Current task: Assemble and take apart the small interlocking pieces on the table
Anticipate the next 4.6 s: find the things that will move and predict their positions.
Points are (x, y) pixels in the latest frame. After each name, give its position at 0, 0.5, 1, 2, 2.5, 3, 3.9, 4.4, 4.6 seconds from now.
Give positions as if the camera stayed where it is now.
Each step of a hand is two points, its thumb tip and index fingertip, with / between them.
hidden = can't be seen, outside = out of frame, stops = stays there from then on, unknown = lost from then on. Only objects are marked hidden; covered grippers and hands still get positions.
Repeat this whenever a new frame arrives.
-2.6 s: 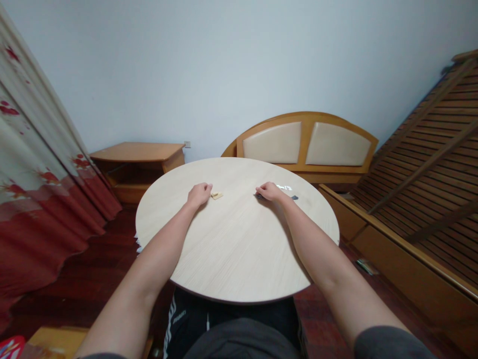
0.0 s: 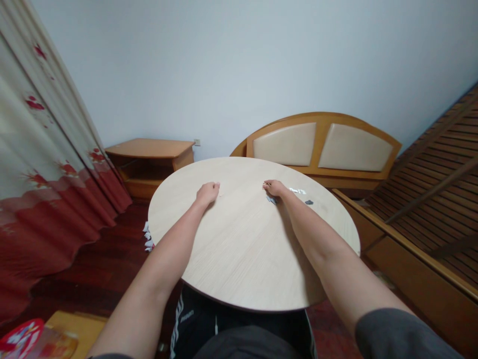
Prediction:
thin pale wooden stick: (222, 196) (222, 196) hidden hidden hidden (269, 189) stops
right hand: (264, 185)/(264, 183) (224, 201)/(222, 195) (251, 192)/(254, 192) (265, 195)/(264, 194) unknown

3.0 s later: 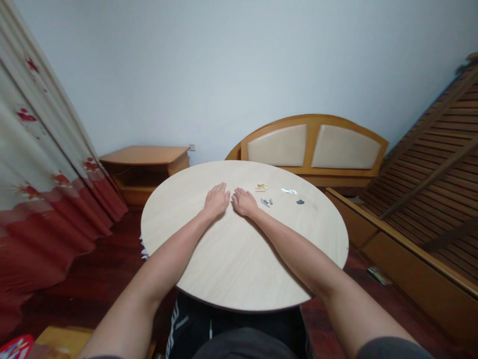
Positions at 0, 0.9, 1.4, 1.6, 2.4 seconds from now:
left hand: (227, 191)/(226, 185) (229, 202)/(224, 194) (229, 201)/(224, 194) (230, 201)/(224, 194) (230, 202)/(227, 205)

